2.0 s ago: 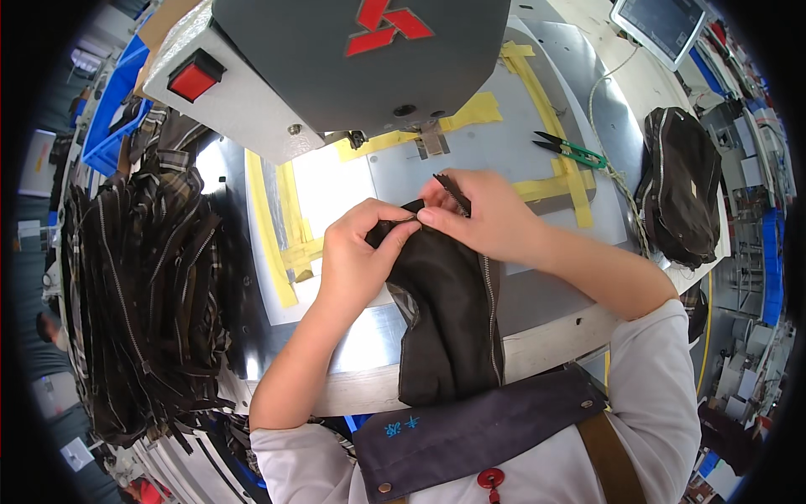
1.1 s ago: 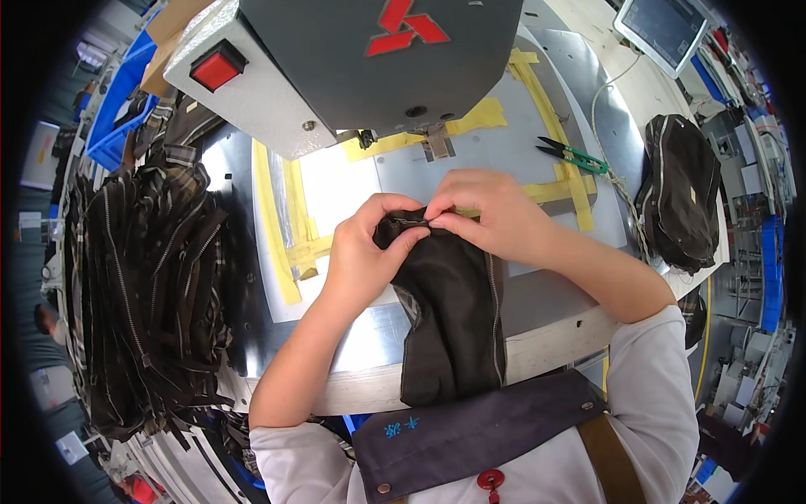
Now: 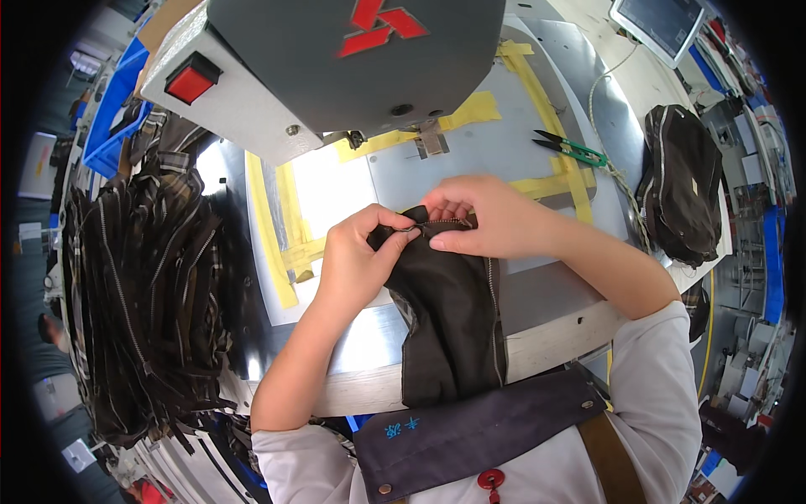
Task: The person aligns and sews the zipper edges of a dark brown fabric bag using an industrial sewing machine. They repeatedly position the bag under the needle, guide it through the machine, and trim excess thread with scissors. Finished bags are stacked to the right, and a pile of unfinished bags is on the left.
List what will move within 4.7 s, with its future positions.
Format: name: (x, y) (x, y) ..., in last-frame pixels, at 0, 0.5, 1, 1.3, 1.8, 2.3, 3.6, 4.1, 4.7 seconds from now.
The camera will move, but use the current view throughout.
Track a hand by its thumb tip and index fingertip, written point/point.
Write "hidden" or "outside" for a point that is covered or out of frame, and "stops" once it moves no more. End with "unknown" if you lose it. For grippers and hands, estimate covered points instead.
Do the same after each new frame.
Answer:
dark brown zippered fabric bag: (450, 311) (452, 313) (450, 314) (450, 313) (447, 309) (455, 312) (459, 304) (460, 301) (480, 264)
left hand: (410, 234)/(403, 229) (410, 236)/(406, 234) (411, 230)/(400, 222) (412, 229)/(402, 225) (405, 217)/(396, 216) (412, 224)/(401, 215) (411, 207)/(404, 204) (415, 201)/(406, 197) (418, 171)/(407, 166)
right hand: (434, 226)/(437, 222) (433, 216)/(436, 215) (431, 225)/(429, 218) (425, 225)/(427, 214) (432, 222)/(439, 216) (425, 220)/(428, 210) (440, 210)/(443, 200) (442, 202)/(447, 191) (452, 160)/(452, 150)

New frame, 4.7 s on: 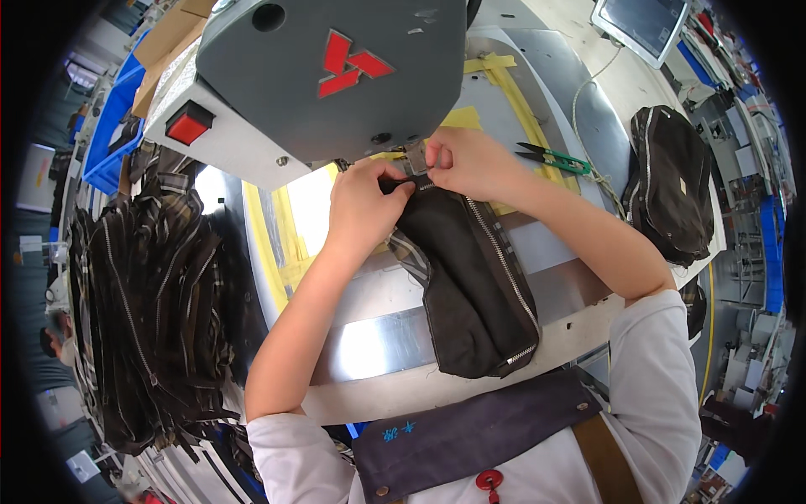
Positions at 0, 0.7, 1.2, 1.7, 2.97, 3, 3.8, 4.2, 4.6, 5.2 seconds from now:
dark brown zippered fabric bag: (469, 275) (467, 260) (467, 260) (465, 264) (470, 257) (470, 258) (465, 261) stops
left hand: (405, 187)/(395, 182) (407, 164)/(398, 152) (405, 164)/(399, 150) (395, 168)/(388, 154) (410, 210)/(405, 178) (410, 210)/(405, 178) (406, 210)/(405, 178) (403, 210)/(406, 175) (404, 213)/(406, 175) (401, 211)/(399, 175)
right hand: (437, 175)/(438, 165) (441, 166)/(427, 163) (438, 176)/(423, 166) (436, 184)/(416, 168) (436, 158)/(435, 151) (436, 158)/(435, 151) (438, 160)/(430, 156) (444, 172)/(427, 161) (448, 182)/(425, 162) (447, 182)/(425, 159)

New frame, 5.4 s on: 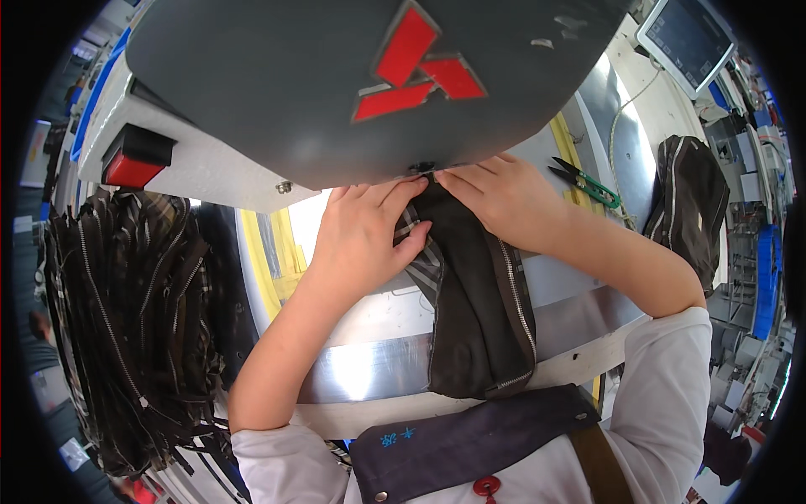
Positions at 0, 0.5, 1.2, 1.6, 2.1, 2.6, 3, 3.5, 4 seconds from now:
dark brown zippered fabric bag: (477, 291) (476, 283) (480, 287) (482, 290) (481, 289) (478, 286) (473, 290) (447, 326) (452, 360)
left hand: (416, 225)/(418, 186) (412, 206)/(413, 171) (417, 221)/(417, 185) (420, 227)/(420, 191) (420, 223)/(421, 188) (415, 210)/(413, 175) (413, 211)/(410, 177) (408, 227)/(401, 207) (429, 289)/(425, 272)
right hand: (470, 201)/(448, 173) (466, 185)/(448, 162) (473, 196)/(448, 170) (478, 199)/(447, 175) (473, 200)/(452, 172) (469, 190)/(449, 163) (464, 191)/(444, 162) (456, 247)/(450, 234) (577, 197)/(579, 171)

